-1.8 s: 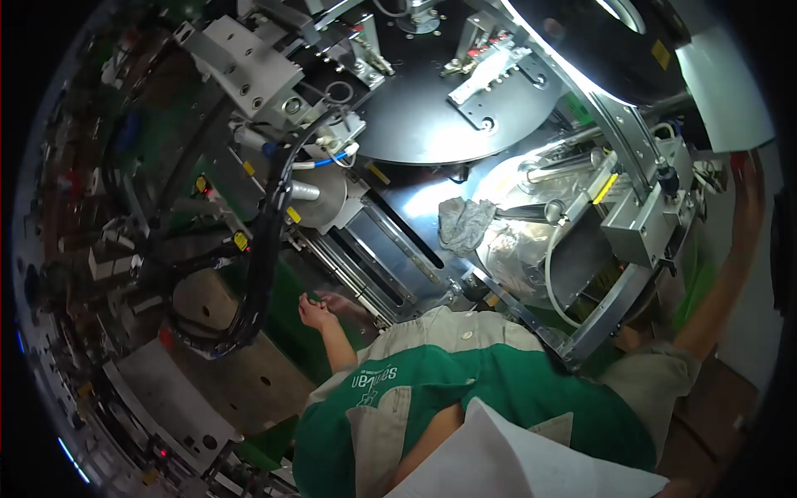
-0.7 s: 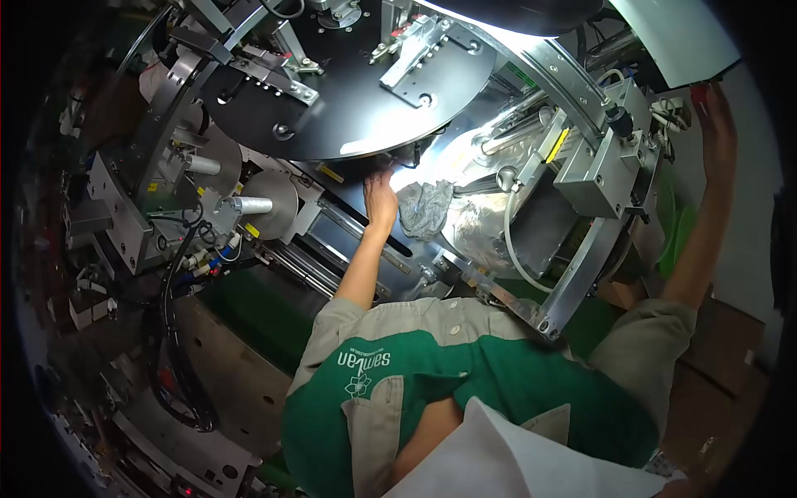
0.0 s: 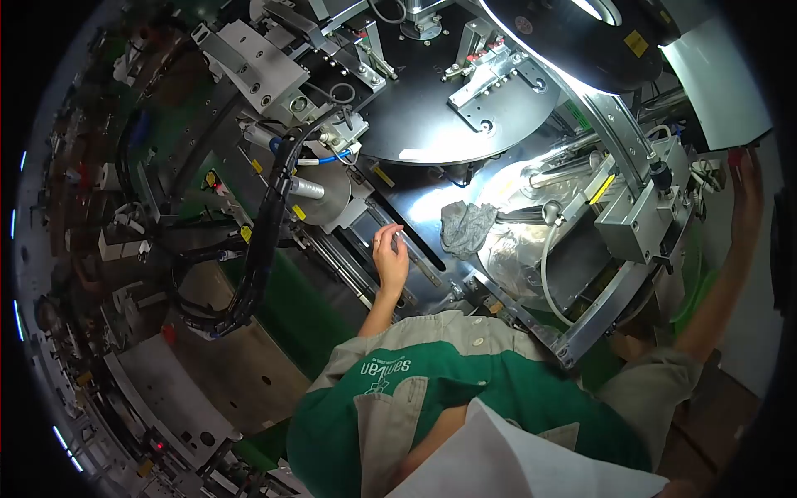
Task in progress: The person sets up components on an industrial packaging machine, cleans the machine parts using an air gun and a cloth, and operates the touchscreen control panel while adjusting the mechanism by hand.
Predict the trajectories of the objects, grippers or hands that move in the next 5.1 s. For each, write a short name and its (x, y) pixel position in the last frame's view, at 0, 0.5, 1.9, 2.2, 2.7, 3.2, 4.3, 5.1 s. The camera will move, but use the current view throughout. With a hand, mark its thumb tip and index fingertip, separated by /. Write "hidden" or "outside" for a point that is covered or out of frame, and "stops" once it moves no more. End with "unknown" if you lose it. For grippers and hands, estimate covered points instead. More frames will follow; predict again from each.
left hand: (400, 238)/(400, 229) (378, 242)/(381, 235) (388, 232)/(392, 226) (389, 232)/(394, 225) (394, 231)/(399, 224) (431, 228)/(436, 221) (487, 243)/(492, 234) (537, 143)/(538, 133)

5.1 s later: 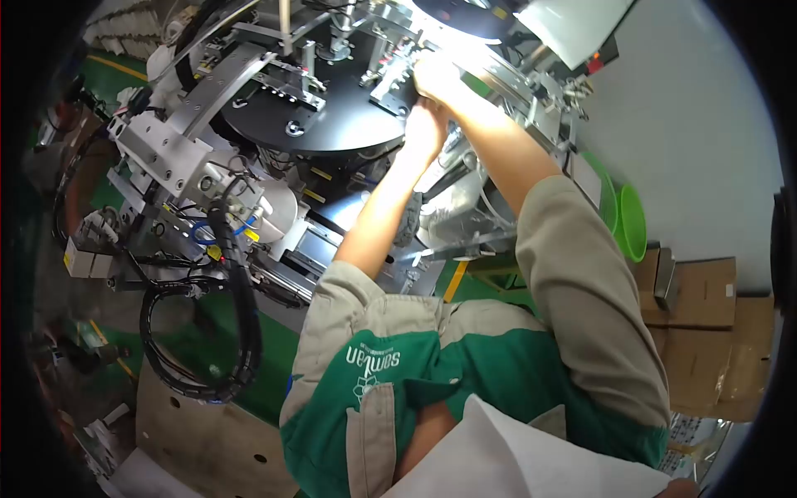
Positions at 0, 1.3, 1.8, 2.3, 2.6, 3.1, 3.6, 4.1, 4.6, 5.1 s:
crumpled grey cloth: (408, 222) (408, 222) (405, 206) (326, 297) (297, 334) hidden hidden hidden (342, 342) (340, 342)
left hand: (443, 112)/(441, 107) (372, 198)/(374, 194) (410, 227)/(403, 213) (313, 303)/(306, 292) (278, 344)/(271, 345) (302, 362)/(298, 366) (294, 341)/(288, 345) (296, 344)/(289, 347) (307, 346)/(302, 351) (308, 346)/(304, 351)
right hand: (414, 70)/(419, 66) (543, 145)/(523, 129) (641, 132)/(636, 121) (626, 53)/(635, 36) (621, 48)/(636, 35) (607, 52)/(602, 47) (629, 45)/(635, 30) (603, 53)/(606, 48) (609, 52)/(602, 50) (606, 57)/(598, 52)

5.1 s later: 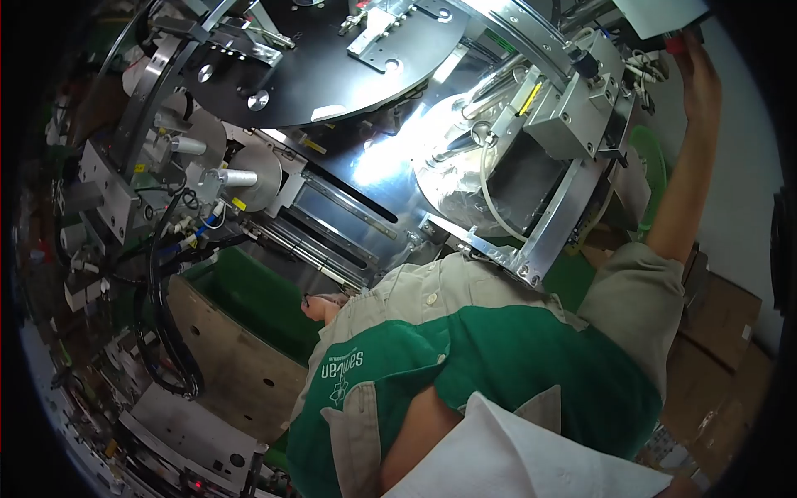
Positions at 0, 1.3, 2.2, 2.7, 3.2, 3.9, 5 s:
crumpled grey cloth: (334, 299) (406, 179) stops
left hand: (308, 295)/(305, 298) (385, 186)/(382, 173) (483, 130)/(480, 124) (478, 85)/(475, 92) (500, 81)/(488, 81) (476, 53)/(468, 28) (457, 53)/(454, 39)

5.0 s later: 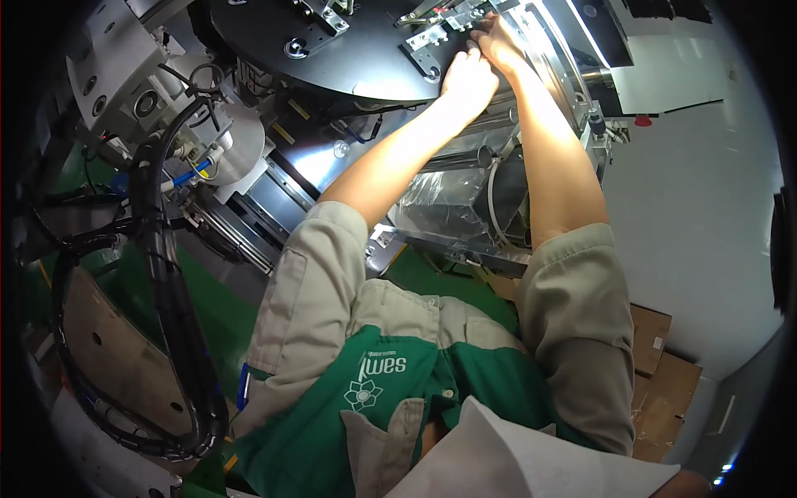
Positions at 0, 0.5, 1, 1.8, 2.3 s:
left hand: (482, 82)/(482, 70) (499, 79)/(493, 65) (344, 152)/(348, 144) (518, 115)/(521, 107) (486, 140)/(479, 134)
right hand: (469, 34)/(484, 17) (479, 26)/(484, 20) (466, 79)/(464, 69) (647, 239)/(647, 226) (660, 247)/(662, 237)

